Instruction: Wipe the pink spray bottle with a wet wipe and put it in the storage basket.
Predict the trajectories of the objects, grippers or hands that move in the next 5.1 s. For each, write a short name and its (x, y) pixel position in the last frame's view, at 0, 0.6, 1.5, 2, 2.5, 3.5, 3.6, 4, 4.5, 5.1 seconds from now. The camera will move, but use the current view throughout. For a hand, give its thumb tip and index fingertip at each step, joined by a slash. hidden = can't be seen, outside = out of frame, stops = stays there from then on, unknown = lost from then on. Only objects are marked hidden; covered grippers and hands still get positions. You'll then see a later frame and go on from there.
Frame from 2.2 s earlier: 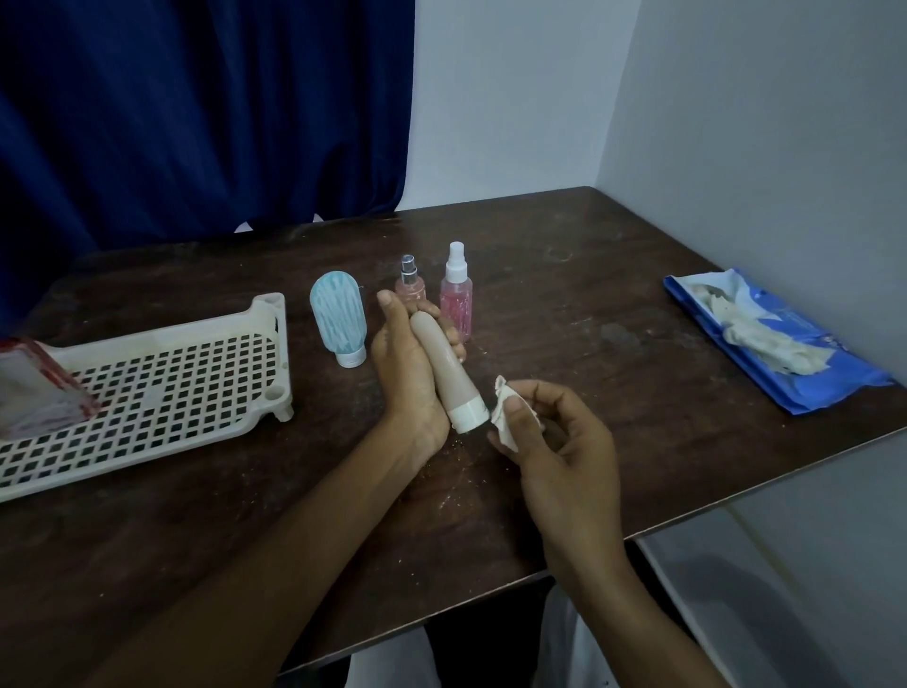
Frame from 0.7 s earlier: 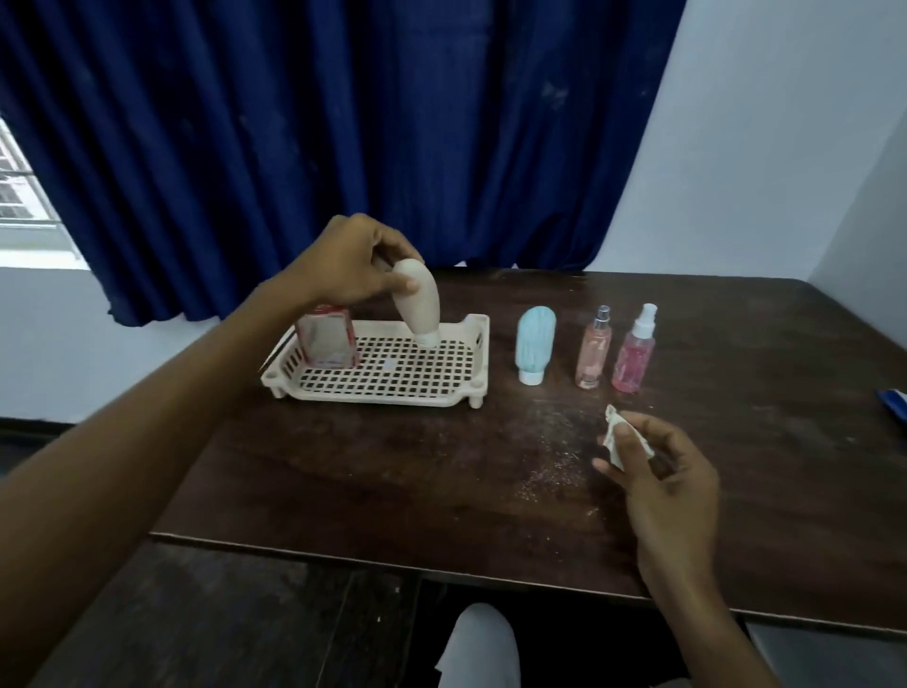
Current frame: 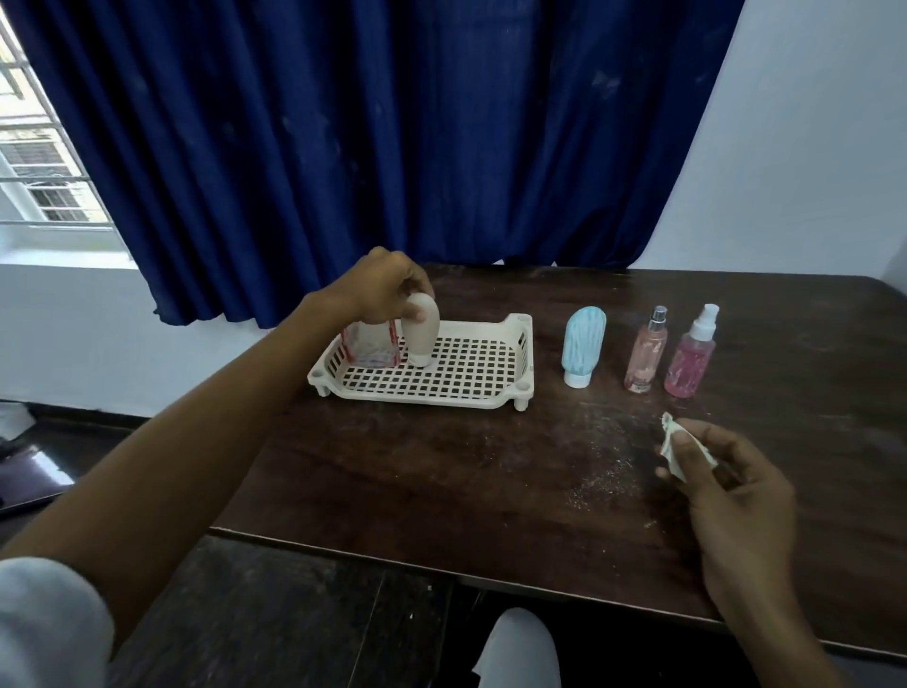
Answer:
pink spray bottle with white cap: (692, 356) (692, 356) (692, 356) (707, 359) (737, 395) (748, 434) (735, 436) (720, 434) (719, 432) (711, 435)
crumpled white wet wipe: (680, 444) (677, 443) (704, 442) (729, 442) (771, 469) (788, 443) (782, 438) (731, 452) (723, 447) (717, 413)
left hand: (420, 319)/(428, 301) (418, 323)/(428, 300) (729, 300)/(737, 275) (732, 326)/(731, 299) (746, 332)/(741, 338) (750, 361)/(778, 382) (750, 363)/(771, 381) (735, 363)/(752, 383) stops
right hand: (682, 433)/(678, 422) (681, 431)/(678, 421) (712, 432)/(705, 426) (741, 433)/(735, 424) (786, 461)/(781, 452) (796, 434)/(789, 421) (791, 439)/(785, 419) (752, 465)/(746, 444) (744, 461)/(744, 436) (729, 428)/(726, 408)

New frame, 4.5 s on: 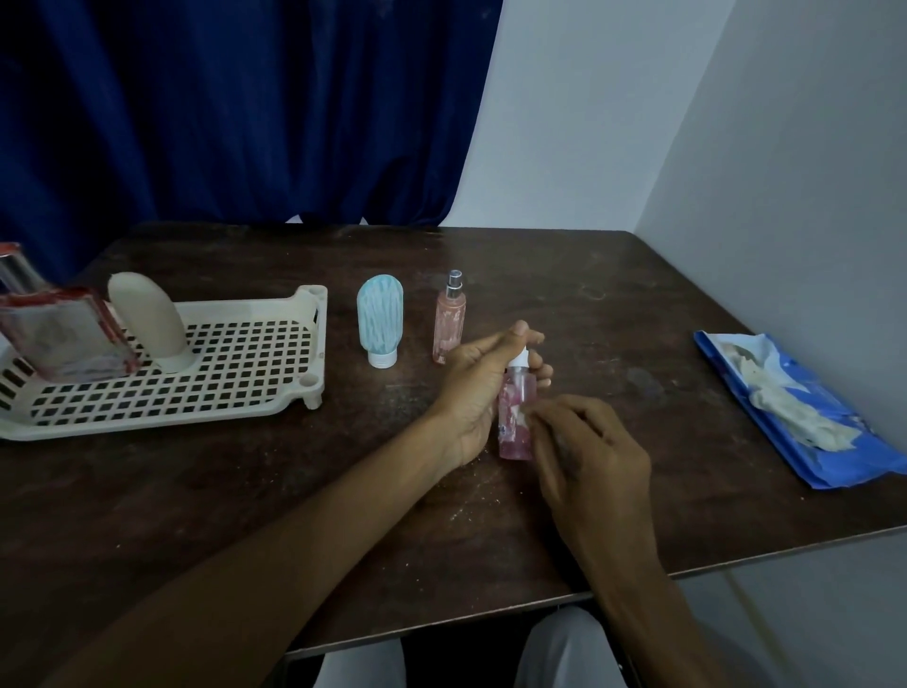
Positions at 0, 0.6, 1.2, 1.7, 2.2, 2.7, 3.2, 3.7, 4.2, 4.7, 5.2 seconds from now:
crumpled white wet wipe: (522, 417) (513, 385) (526, 431) (522, 438) (506, 445) (515, 444) (510, 429) (508, 445) (522, 435) (516, 419) (509, 431)
left hand: (525, 327)/(545, 343) (525, 329)/(546, 343) (523, 327)/(542, 343) (517, 330)/(536, 346) stops
right hand: (539, 428)/(538, 404) (524, 400)/(521, 378) (544, 442)/(540, 423) (535, 447)/(529, 430) (523, 458)/(515, 438) (531, 452)/(525, 431) (522, 440)/(519, 425) (525, 457)/(520, 440) (536, 444)/(533, 425) (535, 423)/(524, 409) (534, 441)/(522, 423)

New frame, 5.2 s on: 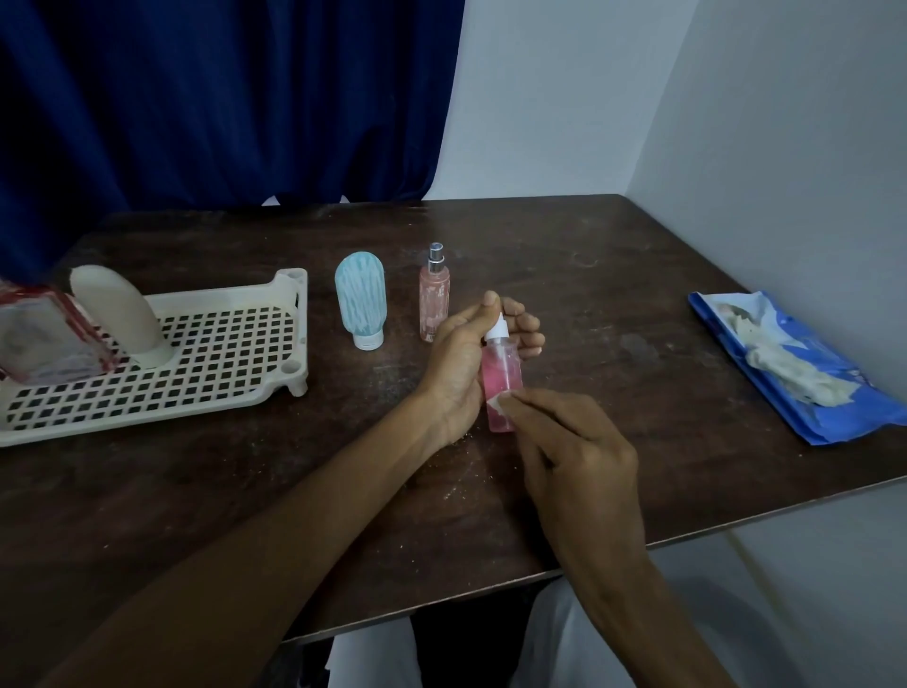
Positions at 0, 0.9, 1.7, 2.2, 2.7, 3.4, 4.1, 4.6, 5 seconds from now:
crumpled white wet wipe: (497, 403) (510, 384) (506, 361) (499, 361) (502, 379) (489, 381) (491, 373) (504, 407) (505, 416)
right hand: (523, 411)/(511, 395) (524, 395)/(521, 374) (522, 369)/(517, 359) (515, 372)/(508, 356) (521, 386)/(515, 376) (508, 389)/(503, 377) (510, 386)/(503, 369) (520, 411)/(515, 393) (519, 421)/(514, 404)

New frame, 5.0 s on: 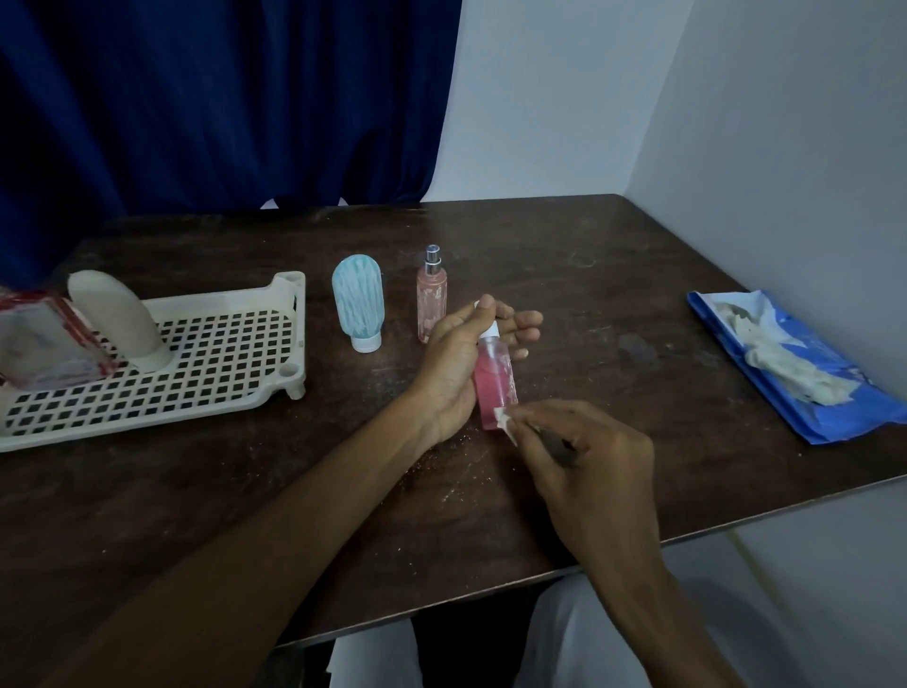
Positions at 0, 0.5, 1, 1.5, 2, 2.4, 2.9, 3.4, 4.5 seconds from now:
crumpled white wet wipe: (505, 418) (500, 409) (498, 398) (497, 379) (489, 375) (492, 369) (495, 356) (490, 359) (483, 414)
right hand: (519, 423)/(514, 406) (515, 417)/(512, 395) (516, 399)/(511, 382) (516, 385)/(509, 374) (507, 380)/(500, 369) (510, 373)/(504, 358) (516, 359)/(506, 346) (511, 360)/(500, 351) (507, 419)/(496, 400)

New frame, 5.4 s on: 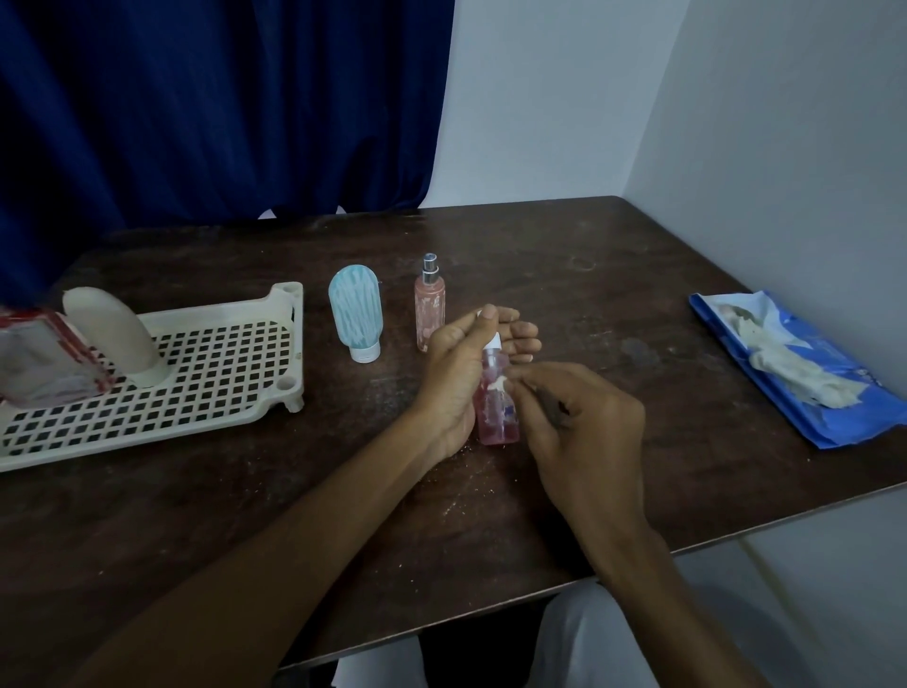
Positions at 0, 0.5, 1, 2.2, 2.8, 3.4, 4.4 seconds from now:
crumpled white wet wipe: (500, 384) (506, 361) (507, 354) (488, 363) (488, 361) (497, 402) (503, 388)
right hand: (519, 388)/(514, 371) (525, 366)/(518, 347) (528, 357)/(520, 340) (510, 362)/(504, 356) (509, 366)/(500, 354) (513, 408)/(508, 392) (518, 394)/(514, 378)

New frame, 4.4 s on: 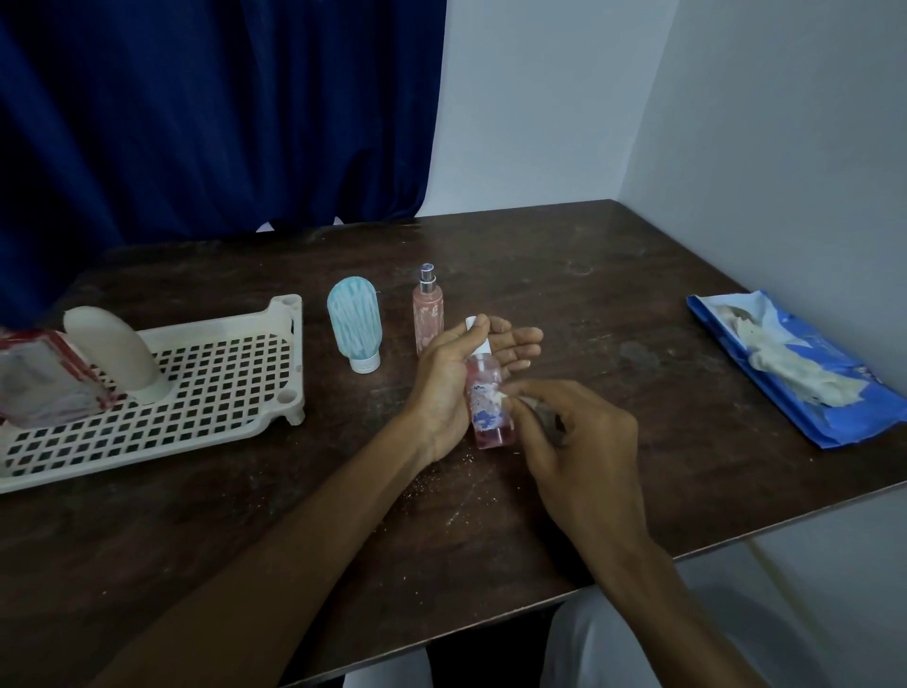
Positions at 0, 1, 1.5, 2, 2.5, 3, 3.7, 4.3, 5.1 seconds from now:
crumpled white wet wipe: (502, 397) (502, 382) (485, 420) (496, 374) (496, 401) (496, 420) (480, 385) (472, 398) (485, 428)
left hand: (488, 318)/(510, 331) (494, 320)/(512, 337) (498, 315)/(523, 333) (498, 313)/(521, 324) (479, 309)/(499, 326) (475, 308)/(499, 326) (473, 308)/(503, 323) (497, 311)/(511, 313) (462, 305)/(492, 321)
right hand: (517, 403)/(512, 388) (522, 387)/(508, 369) (508, 431)/(498, 413) (513, 378)/(508, 361) (512, 405)/(507, 391) (513, 425)/(506, 408) (501, 390)/(490, 373) (491, 396)/(487, 396) (504, 428)/(493, 412)

